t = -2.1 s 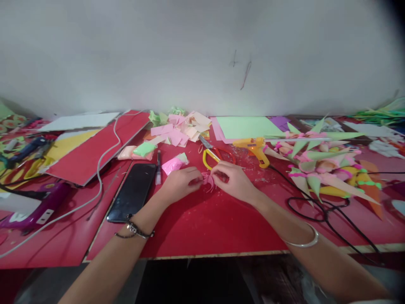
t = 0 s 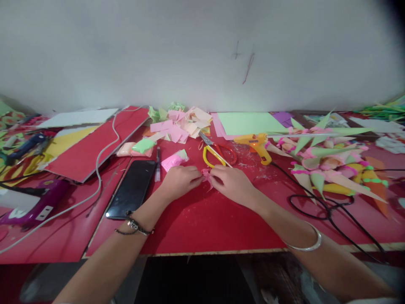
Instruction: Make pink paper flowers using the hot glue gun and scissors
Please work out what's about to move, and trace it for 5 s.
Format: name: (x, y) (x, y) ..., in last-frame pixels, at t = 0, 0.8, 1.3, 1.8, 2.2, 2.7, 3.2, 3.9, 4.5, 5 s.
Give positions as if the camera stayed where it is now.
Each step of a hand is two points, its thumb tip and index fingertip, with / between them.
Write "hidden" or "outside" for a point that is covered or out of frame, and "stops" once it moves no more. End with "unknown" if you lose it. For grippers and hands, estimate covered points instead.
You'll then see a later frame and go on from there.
left hand: (202, 178)/(196, 181) (203, 178)/(199, 178) (204, 177)/(197, 180) (204, 178)/(198, 179) (203, 174)/(201, 173) stops

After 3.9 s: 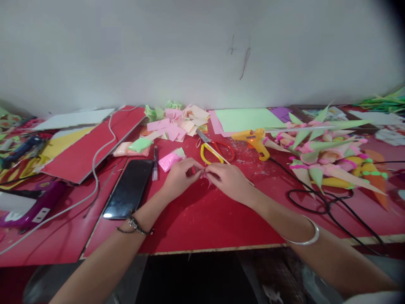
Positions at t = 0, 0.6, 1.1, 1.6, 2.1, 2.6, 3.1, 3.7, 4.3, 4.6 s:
left hand: (201, 170)/(203, 172) (202, 171)/(201, 174) (202, 171)/(200, 172) (199, 174)/(196, 170) (201, 178)/(197, 178) (201, 177)/(194, 180) (200, 177)/(195, 179) (196, 170)/(198, 169) (195, 176)/(204, 165) (201, 179)/(203, 159)
right hand: (207, 174)/(206, 177) (207, 175)/(206, 178) (210, 170)/(209, 172) (208, 174)/(205, 172) (207, 175)/(204, 175) (206, 175)/(206, 178) (207, 175)/(207, 178) (208, 179)/(202, 161) (204, 182)/(198, 167) (206, 178)/(201, 167)

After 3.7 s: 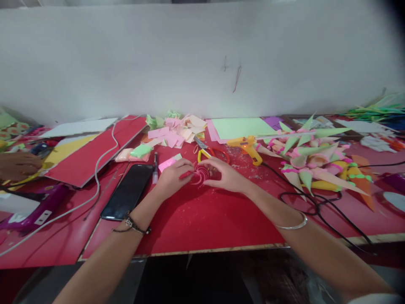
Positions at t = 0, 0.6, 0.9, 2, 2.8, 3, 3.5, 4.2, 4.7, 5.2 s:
yellow hot glue gun: (247, 145) (247, 145) (247, 145) (247, 145) (247, 145) (247, 145) (247, 145) (246, 145) (254, 132) (228, 144)
bright pink plastic packet: (168, 164) (168, 164) (168, 164) (170, 164) (172, 164) (164, 163) (152, 165) stops
left hand: (193, 174)/(196, 173) (192, 179)/(200, 169) (198, 183)/(200, 163) (174, 165)/(169, 155) (175, 165)/(167, 154) (168, 162)/(159, 152) (184, 164)/(172, 161) (177, 160)/(178, 157) (191, 157)/(187, 160) (186, 156)/(188, 156)
right hand: (205, 182)/(199, 166) (201, 185)/(196, 171) (202, 182)/(198, 171) (203, 182)/(197, 173) (202, 185)/(200, 180) (201, 187)/(195, 176) (201, 180)/(199, 166) (243, 156)/(256, 153) (251, 142)/(256, 141) (219, 158)/(230, 149)

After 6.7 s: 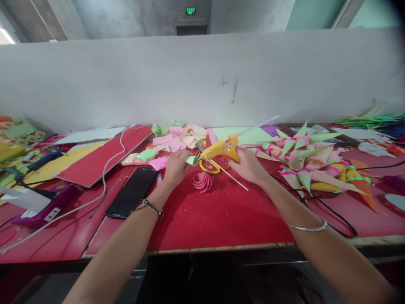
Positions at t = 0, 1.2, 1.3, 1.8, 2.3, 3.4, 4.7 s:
right hand: (229, 160)/(227, 155) (228, 158)/(232, 147) (229, 158)/(232, 147) (230, 156)/(231, 148) (231, 155)/(231, 147) (220, 161)/(227, 150) (231, 157)/(232, 147)

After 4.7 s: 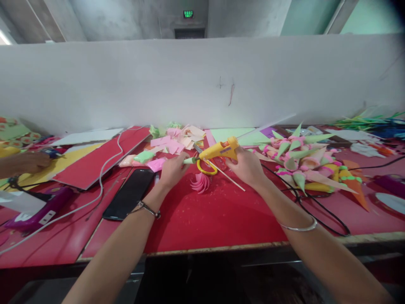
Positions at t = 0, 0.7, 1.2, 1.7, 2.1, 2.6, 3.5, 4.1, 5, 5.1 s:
light green paper cone: (189, 160) (186, 160) (185, 158) (187, 164) (188, 163) (188, 163) (188, 163) (189, 169) (183, 169) (183, 169)
yellow hot glue gun: (224, 149) (246, 148) (245, 151) (251, 153) stops
left hand: (187, 163)/(187, 159) (184, 164)/(185, 158) (183, 164)/(183, 157) (187, 170)/(185, 166) (188, 169)/(185, 167) (190, 169)/(186, 168) (190, 169)/(185, 168) (189, 169)/(187, 158) (213, 194)/(212, 194) (213, 192)/(211, 191)
right hand: (228, 158)/(229, 148) (246, 154)/(252, 152) (243, 150)/(247, 157) (202, 175)/(197, 173) (203, 175)/(198, 174) (202, 177)/(201, 179) (204, 175)/(208, 178) (209, 170)/(212, 172) (207, 173)/(210, 174) (207, 173)/(208, 172)

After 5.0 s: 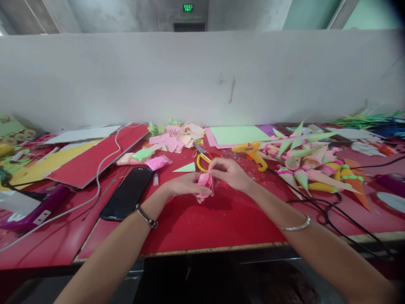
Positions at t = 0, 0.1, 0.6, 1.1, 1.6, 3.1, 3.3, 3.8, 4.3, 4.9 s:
pink curled paper flower: (205, 184) (205, 182) (198, 164) (203, 171) (203, 176) (202, 174) (202, 174) (201, 178) (201, 181) (199, 188)
left hand: (213, 194)/(212, 194) (213, 192)/(211, 190) (206, 169)/(205, 160) (212, 181)/(210, 161) (210, 187)/(213, 171) (209, 182)/(208, 170) (207, 182)/(209, 170) (204, 184)/(209, 178) (204, 189)/(205, 187) (203, 198)/(204, 195)
right hand: (207, 172)/(210, 173) (207, 172)/(209, 171) (207, 172)/(203, 161) (210, 170)/(206, 164) (211, 172)/(207, 172) (205, 181)/(198, 170) (206, 180)/(198, 169) (208, 183)/(194, 173) (206, 186)/(195, 181) (204, 194)/(194, 193)

